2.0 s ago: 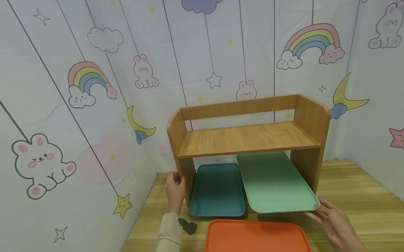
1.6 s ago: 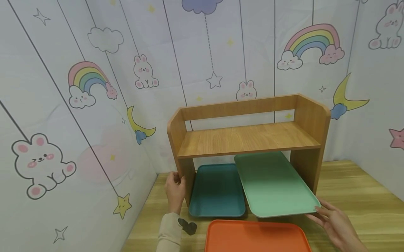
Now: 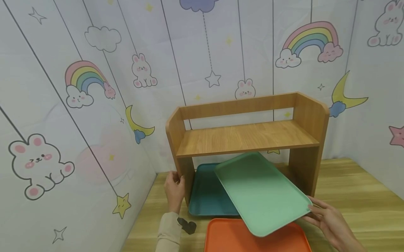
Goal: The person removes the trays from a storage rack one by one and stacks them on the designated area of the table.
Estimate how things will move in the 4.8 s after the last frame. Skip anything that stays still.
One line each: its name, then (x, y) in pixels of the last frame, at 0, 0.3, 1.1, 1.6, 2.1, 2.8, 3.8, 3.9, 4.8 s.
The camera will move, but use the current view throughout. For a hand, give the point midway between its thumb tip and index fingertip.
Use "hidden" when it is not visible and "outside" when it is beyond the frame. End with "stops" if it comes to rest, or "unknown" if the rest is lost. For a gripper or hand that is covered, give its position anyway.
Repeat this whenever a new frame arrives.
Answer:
light green tray: (262, 192) (260, 194) (258, 202) (256, 206) (256, 209) (257, 216) (258, 226) (259, 228) (259, 234)
right hand: (301, 198) (301, 198) (301, 202) (301, 203) (301, 203) (301, 206) (299, 210) (298, 211) (291, 215)

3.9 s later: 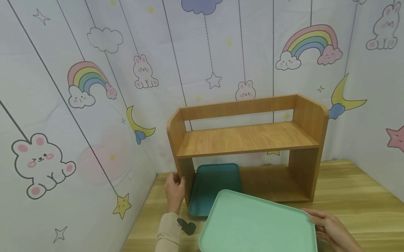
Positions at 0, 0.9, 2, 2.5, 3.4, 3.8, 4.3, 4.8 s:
light green tray: (259, 228) (260, 234) hidden (257, 238) (252, 239) stops

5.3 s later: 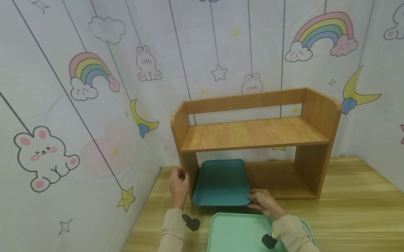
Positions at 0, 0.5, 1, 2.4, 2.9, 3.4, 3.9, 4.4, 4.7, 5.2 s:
teal tray: (222, 183) (226, 183) (230, 182) (244, 186) (247, 191) (249, 196) (253, 201) (256, 208) (257, 211) (259, 216)
right hand: (245, 193) (249, 192) (256, 192) (275, 194) (281, 197) (283, 199) (288, 201) (291, 202) (292, 204) (295, 207)

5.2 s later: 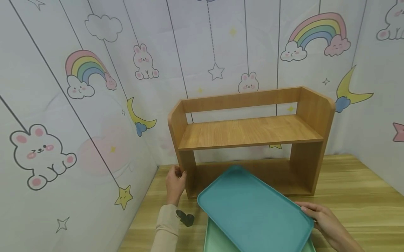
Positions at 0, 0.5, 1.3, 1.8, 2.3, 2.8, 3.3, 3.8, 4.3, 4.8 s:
teal tray: (255, 213) (256, 216) (257, 220) (257, 222) (258, 227) (258, 228) (260, 229) (261, 232) stops
right hand: (291, 203) (292, 204) (291, 204) (289, 204) (287, 203) (284, 204) (284, 205) (283, 206) (281, 206) (278, 205)

